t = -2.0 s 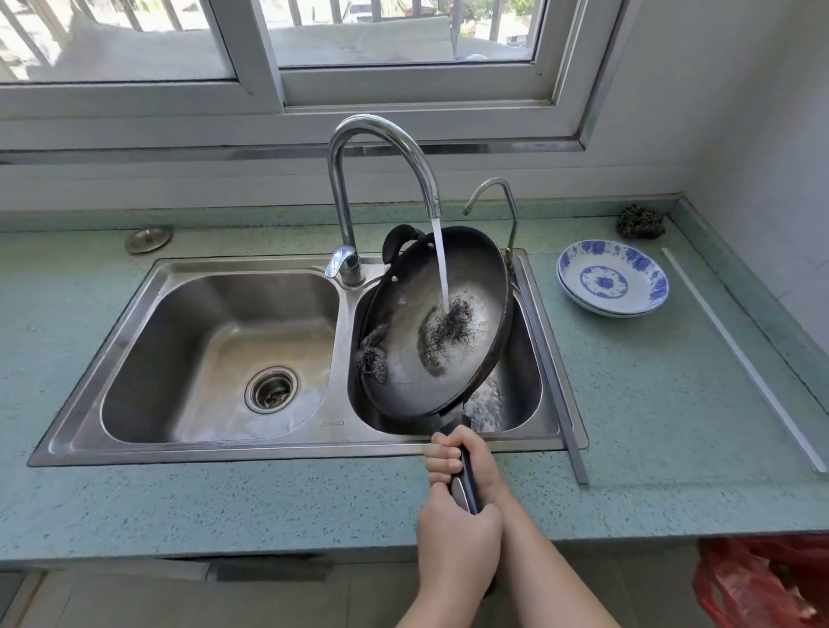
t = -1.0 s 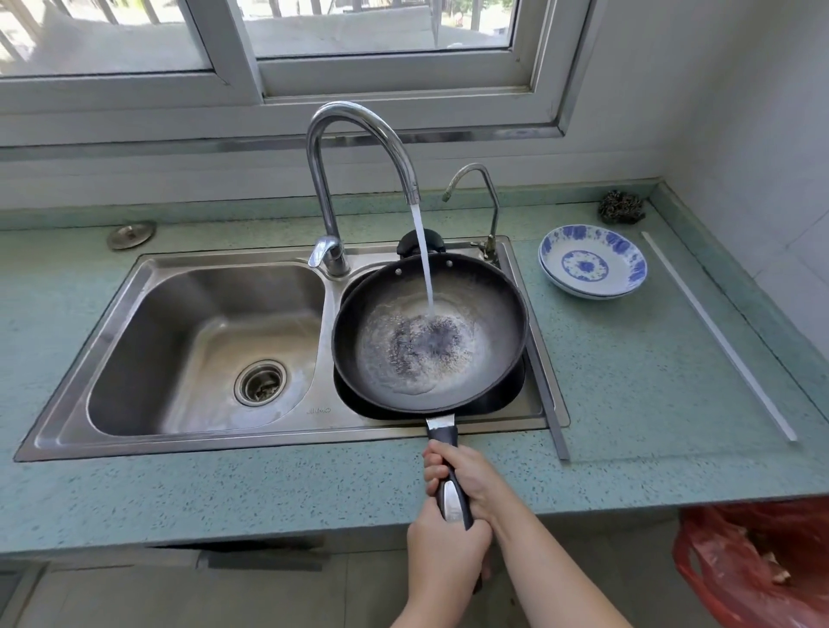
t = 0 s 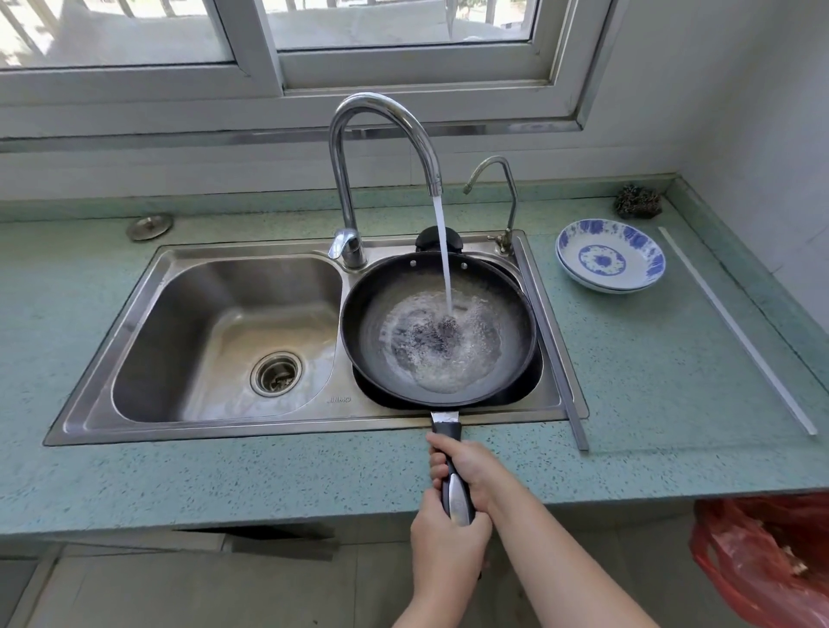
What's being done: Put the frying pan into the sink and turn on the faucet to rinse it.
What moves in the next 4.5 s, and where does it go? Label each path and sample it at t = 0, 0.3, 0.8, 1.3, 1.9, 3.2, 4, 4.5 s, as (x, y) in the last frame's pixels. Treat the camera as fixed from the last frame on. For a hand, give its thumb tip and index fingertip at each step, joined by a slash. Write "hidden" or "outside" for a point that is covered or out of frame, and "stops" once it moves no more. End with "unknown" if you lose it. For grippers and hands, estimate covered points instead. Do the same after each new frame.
black frying pan: (439, 333) (443, 334) (437, 321) (433, 321) (459, 328) (432, 332) (419, 317) (414, 307)
left hand: (483, 508)/(466, 487) (485, 511)/(471, 496) (483, 508)/(466, 496) (477, 517)/(458, 497) (501, 517)/(484, 494) (474, 522)/(462, 517) (453, 525)/(454, 533) (454, 515)/(447, 513)
right hand: (423, 437)/(433, 448) (424, 439)/(438, 451) (422, 435)/(436, 445) (414, 442)/(428, 454) (441, 444)/(453, 457) (412, 449)/(419, 450) (405, 446)/(417, 445) (401, 435)/(411, 436)

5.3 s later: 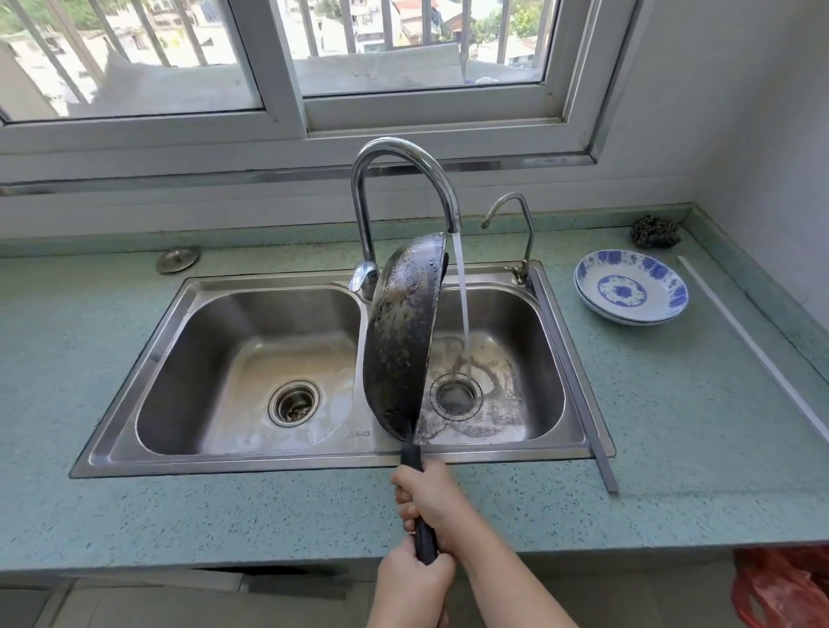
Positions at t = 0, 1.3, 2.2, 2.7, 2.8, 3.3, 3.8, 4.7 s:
black frying pan: (404, 339) (465, 337) (471, 338) (480, 343) (476, 342) (450, 337) (456, 342) (456, 344)
left hand: (446, 559)/(441, 560) (470, 529)/(464, 545) (471, 527)/(464, 529) (519, 582)/(517, 570) (521, 589)/(525, 579) (529, 580)/(519, 585) (486, 564)/(486, 579) (511, 536)/(497, 527)
right hand: (393, 483)/(402, 479) (418, 451)/(438, 464) (422, 459)/(441, 470) (452, 470)/(463, 481) (456, 467)/(467, 481) (451, 472)/(461, 477) (430, 459)/(448, 463) (445, 462)/(450, 465)

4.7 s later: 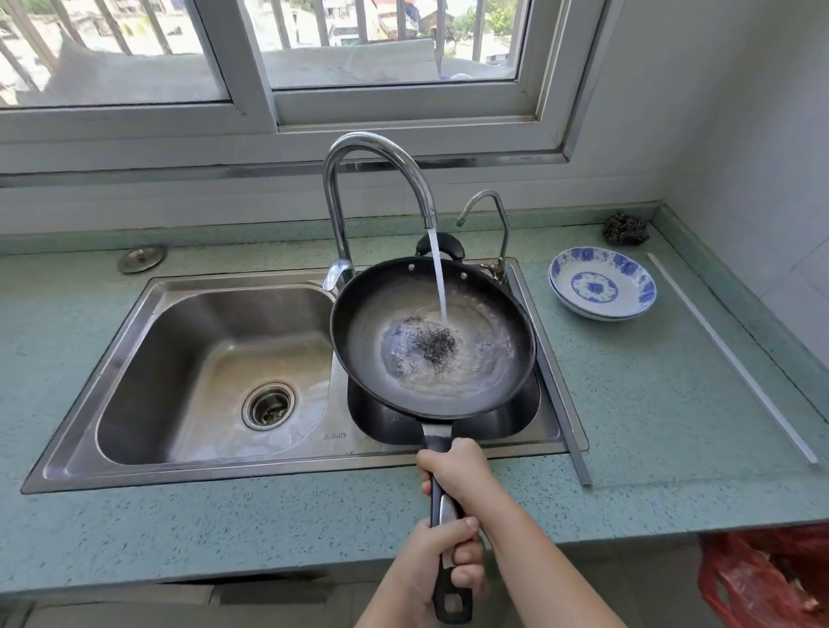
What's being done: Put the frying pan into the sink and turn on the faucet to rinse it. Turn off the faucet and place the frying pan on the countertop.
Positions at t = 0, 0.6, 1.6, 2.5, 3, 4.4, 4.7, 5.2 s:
black frying pan: (433, 342) (440, 363) stops
left hand: (487, 534)/(473, 526) (503, 551)/(488, 535) (408, 512)/(392, 479) (324, 342)/(327, 306) (337, 332)/(335, 297) (344, 352)/(342, 343) (357, 390)/(354, 378) (408, 469)/(394, 419)
right hand: (421, 462)/(426, 465) (433, 481)/(437, 486) (449, 468)/(463, 436) (359, 349)/(380, 327) (358, 314)/(380, 307) (367, 348)/(392, 339) (393, 400)/(416, 375) (446, 446)/(465, 401)

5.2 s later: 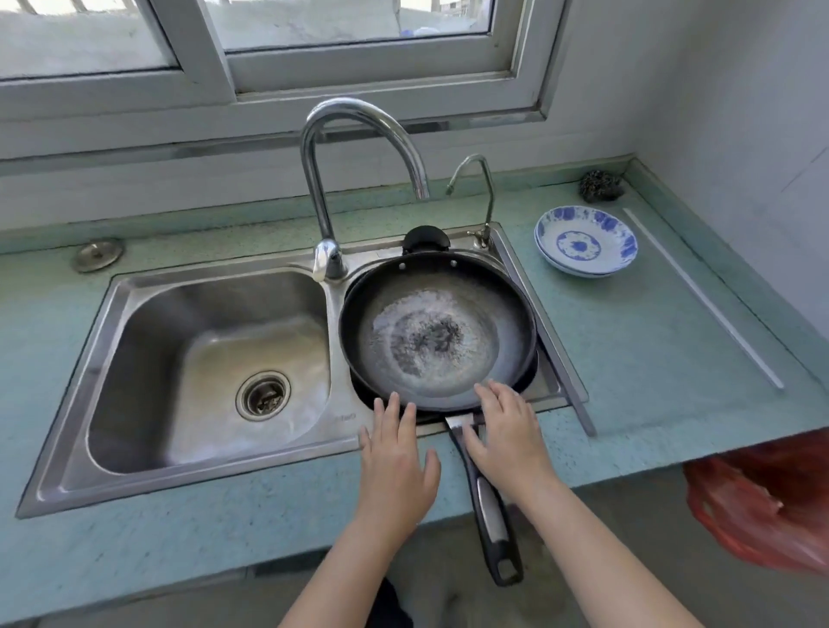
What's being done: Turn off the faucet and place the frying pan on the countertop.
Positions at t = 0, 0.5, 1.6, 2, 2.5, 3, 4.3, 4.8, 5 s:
black frying pan: (438, 334) (438, 334) (440, 336) (441, 336) (444, 338) (455, 333) (468, 308) stops
left hand: (431, 444)/(408, 398) (489, 511)/(466, 473) (516, 528)/(513, 526) (505, 531)/(503, 526) (507, 533)/(512, 541) (525, 538)/(523, 546) (541, 527)/(534, 529) (561, 549)/(539, 533) (563, 550)/(542, 537)
right hand: (464, 418)/(476, 372) (483, 471)/(486, 452) (442, 450)/(465, 464) (438, 456)/(467, 468) (440, 459)/(469, 471) (451, 459)/(472, 466) (471, 445)/(473, 454) stops

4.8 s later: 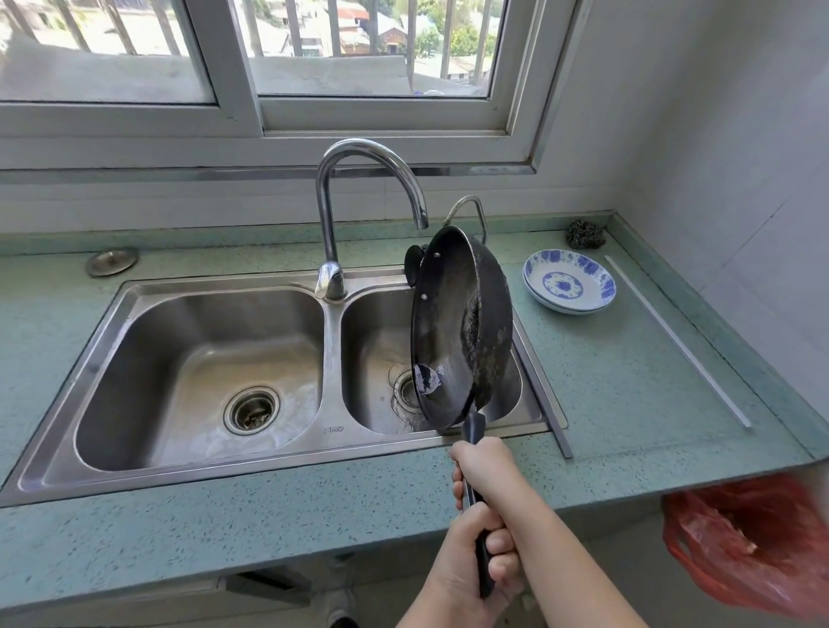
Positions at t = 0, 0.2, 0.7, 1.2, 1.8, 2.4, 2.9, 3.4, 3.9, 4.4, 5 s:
left hand: (527, 537)/(508, 521) (529, 538)/(510, 524) (532, 530)/(513, 526) (532, 532)/(513, 528) (530, 534)/(505, 524) (529, 538)/(507, 534) stops

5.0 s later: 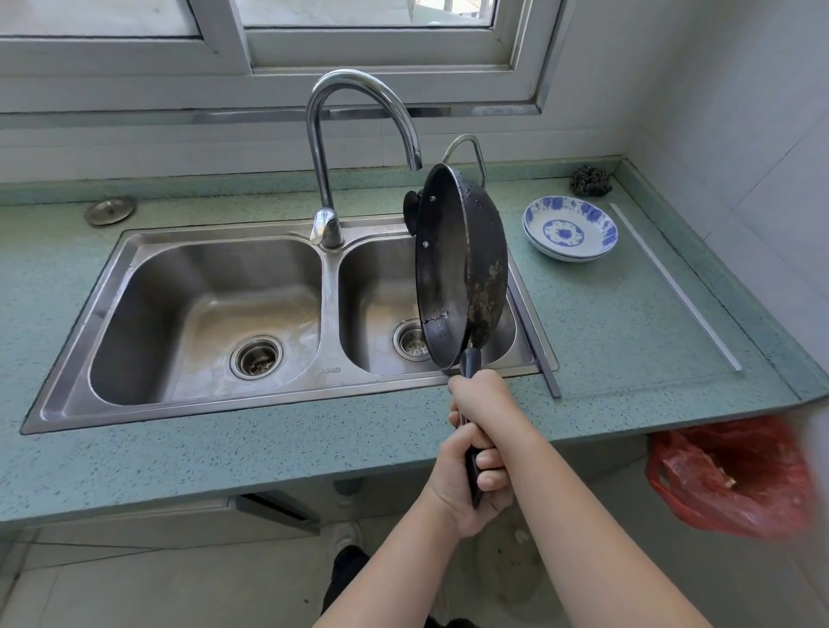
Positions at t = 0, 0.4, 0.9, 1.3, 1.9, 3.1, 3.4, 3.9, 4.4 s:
black frying pan: (460, 269) (467, 274) (450, 310) (429, 355) outside outside outside outside outside
left hand: (497, 447)/(485, 451) (505, 448)/(499, 450) (481, 482)/(478, 480) (431, 574)/(435, 586) outside outside outside outside outside
right hand: (457, 387)/(454, 397) (454, 392)/(461, 392) (421, 403)/(440, 412) (390, 458)/(410, 484) outside outside outside outside outside

